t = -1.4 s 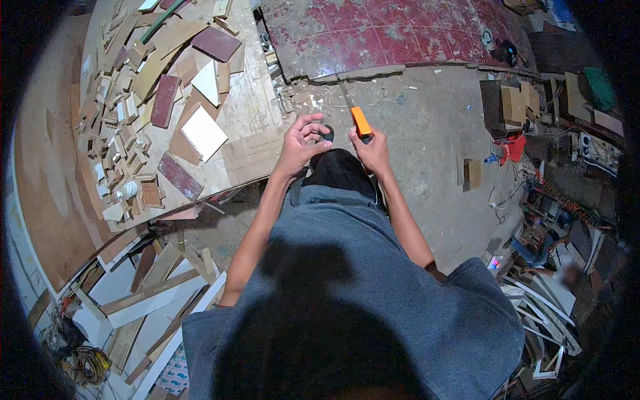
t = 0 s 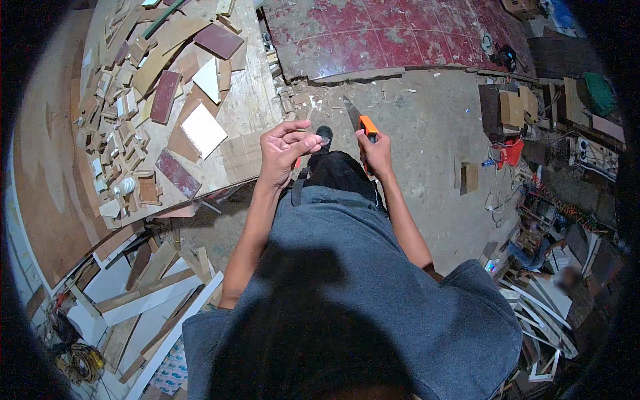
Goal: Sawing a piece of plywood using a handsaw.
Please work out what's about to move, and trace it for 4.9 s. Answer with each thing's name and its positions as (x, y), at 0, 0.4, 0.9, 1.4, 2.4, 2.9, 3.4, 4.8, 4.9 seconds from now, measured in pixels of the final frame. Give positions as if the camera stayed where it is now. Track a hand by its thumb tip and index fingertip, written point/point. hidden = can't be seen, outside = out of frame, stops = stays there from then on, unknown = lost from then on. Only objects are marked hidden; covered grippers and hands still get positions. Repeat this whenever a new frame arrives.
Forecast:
handsaw with orange handle: (363, 121) (359, 122) (349, 118) (331, 121) (332, 131) (331, 128) (319, 108) stops
left hand: (311, 139)/(308, 124) (309, 146)/(300, 119) (291, 150)/(282, 138) (257, 169)/(254, 164) (245, 167)/(240, 157) (253, 158)/(249, 146) (288, 141)/(291, 123) (294, 139)/(295, 120) (293, 138)/(294, 119)
right hand: (357, 131)/(362, 144) (356, 130)/(360, 144) (346, 127)/(352, 138) (329, 127)/(336, 137) (330, 134)/(336, 145) (327, 134)/(333, 144) (305, 141)/(317, 128) (315, 133)/(320, 128) (315, 133)/(320, 128)

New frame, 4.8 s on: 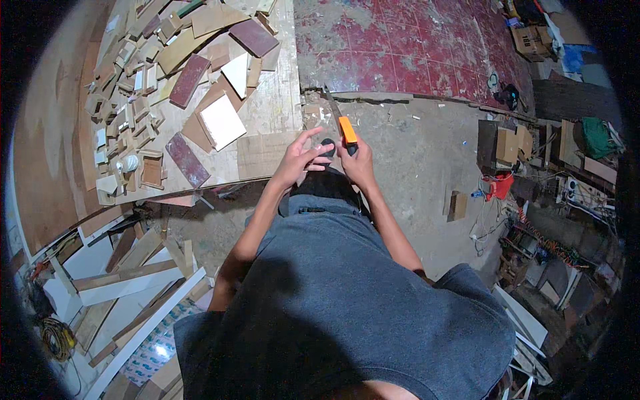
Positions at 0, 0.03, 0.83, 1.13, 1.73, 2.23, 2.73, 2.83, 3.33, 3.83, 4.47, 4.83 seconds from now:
handsaw with orange handle: (342, 121) (343, 121) (336, 133) (344, 134) (360, 133) (364, 131) (360, 135) (354, 134) (323, 132) (317, 134) (314, 124) (314, 146)
left hand: (320, 146)/(322, 129) (319, 145)/(321, 129) (334, 152)/(334, 135) (345, 158)/(342, 139) (294, 171)/(297, 159) (199, 129)/(205, 126) (277, 169)/(278, 167) (293, 159)/(291, 157) (295, 128)/(291, 125) stops
right hand: (338, 145)/(342, 140) (338, 144)/(342, 140) (336, 154)/(339, 152) (342, 155)/(344, 152) (360, 147)/(364, 155) (362, 135)/(367, 146) (362, 138)/(361, 149) (359, 139)/(358, 152) (328, 149)/(326, 161) (320, 153)/(320, 160) (320, 125)/(321, 140) (313, 140)/(312, 151)

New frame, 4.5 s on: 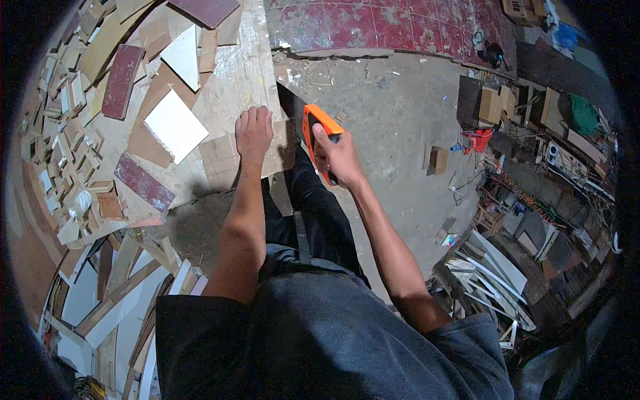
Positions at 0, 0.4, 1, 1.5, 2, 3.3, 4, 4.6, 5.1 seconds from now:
handsaw with orange handle: (306, 122) (302, 141) (309, 133) (312, 127) (304, 124) (299, 124) (321, 145) (304, 131) (307, 126)
right hand: (314, 125)/(317, 143) (300, 135)/(299, 147) (322, 142)/(319, 161) (330, 124)/(332, 147) (314, 116)/(313, 131) (301, 118)/(304, 135) (328, 144)/(326, 163) (308, 132)/(305, 147) (312, 119)/(311, 138)

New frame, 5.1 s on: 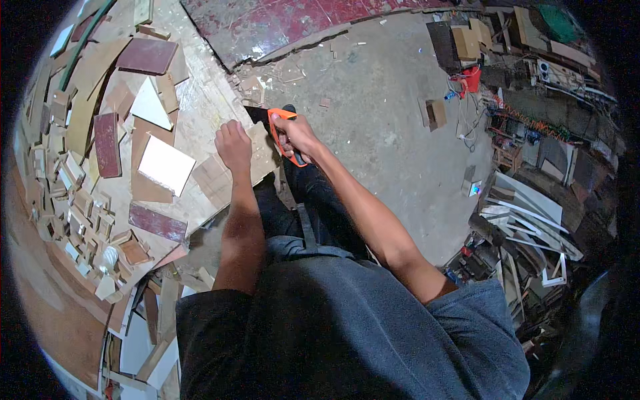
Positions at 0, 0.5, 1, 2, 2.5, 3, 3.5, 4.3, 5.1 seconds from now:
handsaw with orange handle: (272, 122) (270, 120) (269, 122) (279, 141) (284, 156) (283, 127) (281, 133) (321, 145) (346, 213)
left hand: (240, 123)/(236, 124) (238, 124)/(234, 124) (237, 125)/(234, 125) (240, 124)/(236, 124) (241, 124)/(237, 124) (240, 124)/(236, 124) (241, 124)/(237, 126) (234, 125)/(232, 122) (252, 184)/(222, 148)
right hand: (274, 114)/(280, 131) (266, 122)/(274, 137) (270, 125)/(275, 139) (288, 143)/(295, 160) (286, 155)/(291, 169) (281, 145)/(290, 157) (275, 149)/(286, 150) (314, 167)/(321, 167) (377, 264)/(383, 266)

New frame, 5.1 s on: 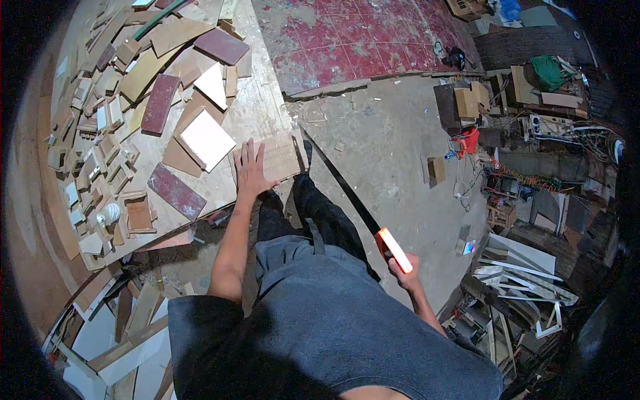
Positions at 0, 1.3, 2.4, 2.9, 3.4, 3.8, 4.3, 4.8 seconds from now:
handsaw with orange handle: (362, 212) (392, 209) (391, 218) (389, 221) (390, 223) (388, 219) (391, 212) (367, 169)
left hand: (277, 183)/(262, 141) (317, 179)/(291, 150) (339, 204)/(328, 186) (328, 182)/(320, 162) (329, 191)/(322, 179) (317, 169)/(310, 155) (336, 194)/(336, 186) (282, 131)/(277, 124)
right hand: (388, 261)/(392, 268) (405, 247)/(404, 255) (399, 243)/(395, 253) (398, 245)/(394, 255) (399, 245)/(395, 255) (395, 243)/(391, 252) (394, 231)/(390, 242) (360, 202)/(371, 205)

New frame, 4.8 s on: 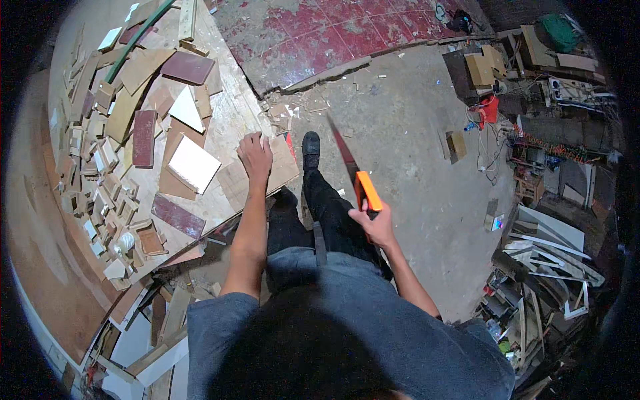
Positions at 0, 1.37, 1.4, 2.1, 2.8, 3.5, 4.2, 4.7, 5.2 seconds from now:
handsaw with orange handle: (356, 172) (286, 164) (287, 165) (288, 160) (286, 156) stops
right hand: (351, 211)/(364, 212) (292, 201)/(295, 197) (292, 201)/(296, 198) (293, 194)/(297, 186) (294, 191)/(296, 184) (288, 192)/(294, 192) stops

